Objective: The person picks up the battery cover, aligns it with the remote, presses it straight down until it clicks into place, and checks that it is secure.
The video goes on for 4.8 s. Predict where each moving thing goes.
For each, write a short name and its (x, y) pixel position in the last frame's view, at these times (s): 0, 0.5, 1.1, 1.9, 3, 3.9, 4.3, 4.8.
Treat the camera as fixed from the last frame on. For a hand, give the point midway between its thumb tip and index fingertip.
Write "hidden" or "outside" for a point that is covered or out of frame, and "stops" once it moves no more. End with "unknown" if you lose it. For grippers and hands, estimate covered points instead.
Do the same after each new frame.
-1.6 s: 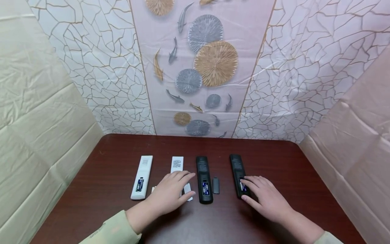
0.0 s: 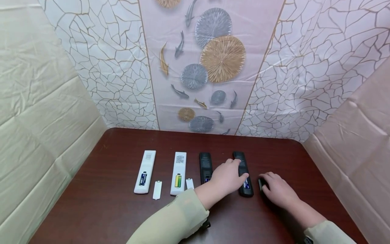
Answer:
left hand: (247, 167) (251, 170) (254, 175) (254, 175) (247, 166) (244, 163) stops

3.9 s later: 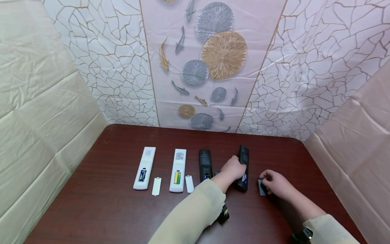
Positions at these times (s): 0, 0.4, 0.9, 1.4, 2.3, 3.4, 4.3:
black battery cover: (262, 187) (262, 187) (260, 184) (261, 180) (260, 176) (243, 176) (240, 179)
right hand: (264, 178) (264, 178) (264, 174) (266, 170) (265, 167) (248, 167) (243, 170)

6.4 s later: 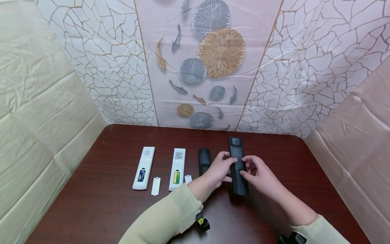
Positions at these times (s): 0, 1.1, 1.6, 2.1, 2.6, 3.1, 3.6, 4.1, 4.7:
black remote control: (238, 166) (240, 168) (242, 171) (244, 171) (243, 173) (245, 177) (247, 176) (246, 180) (234, 174)
left hand: (238, 155) (240, 155) (241, 156) (242, 157) (241, 160) (240, 165) (240, 164) (240, 165) (243, 167)
right hand: (245, 165) (247, 159) (248, 159) (249, 160) (259, 165) (261, 170) (260, 170) stops

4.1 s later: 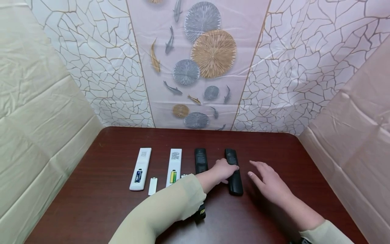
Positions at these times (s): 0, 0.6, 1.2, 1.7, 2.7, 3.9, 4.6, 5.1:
black remote control: (234, 172) (218, 164) stops
left hand: (235, 163) (238, 165) (217, 160) (205, 158) (206, 157) (207, 158) (201, 152) (203, 157)
right hand: (252, 166) (252, 165) (238, 164) (229, 163) (216, 174) (214, 173) (214, 171) (213, 169)

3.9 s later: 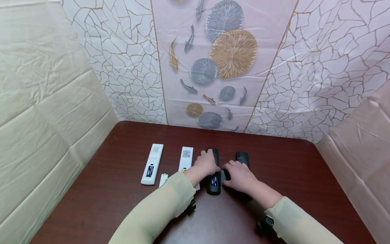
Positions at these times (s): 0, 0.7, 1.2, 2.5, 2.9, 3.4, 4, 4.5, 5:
black remote control: (214, 171) (214, 170) (214, 170) (215, 159) (215, 159) stops
black battery cover: (224, 177) (224, 176) (224, 178) (230, 174) (231, 171) (227, 169) (219, 171) stops
left hand: (219, 159) (213, 153) (215, 157) (216, 141) (216, 141) (217, 142) stops
right hand: (226, 174) (225, 173) (225, 171) (235, 165) (237, 163) (233, 160) (225, 162) stops

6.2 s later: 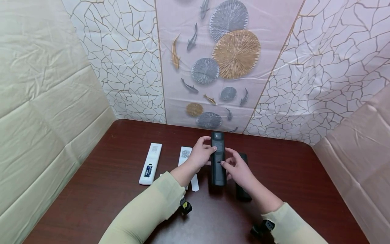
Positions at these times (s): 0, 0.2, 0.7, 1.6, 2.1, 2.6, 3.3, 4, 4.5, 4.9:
black remote control: (218, 158) (219, 158) (220, 160) (220, 172) (220, 172) (211, 169) stops
black battery cover: (219, 171) (219, 171) (220, 172) (218, 181) (217, 180) (216, 181) (216, 181) hidden hidden hidden
left hand: (218, 141) (218, 141) (218, 142) (218, 154) (219, 155) (219, 159) (205, 154) (191, 154) (189, 156) (189, 158)
right hand: (227, 153) (227, 154) (227, 155) (237, 169) (238, 170) (237, 170) (221, 168) (207, 171) (198, 175) (197, 177)

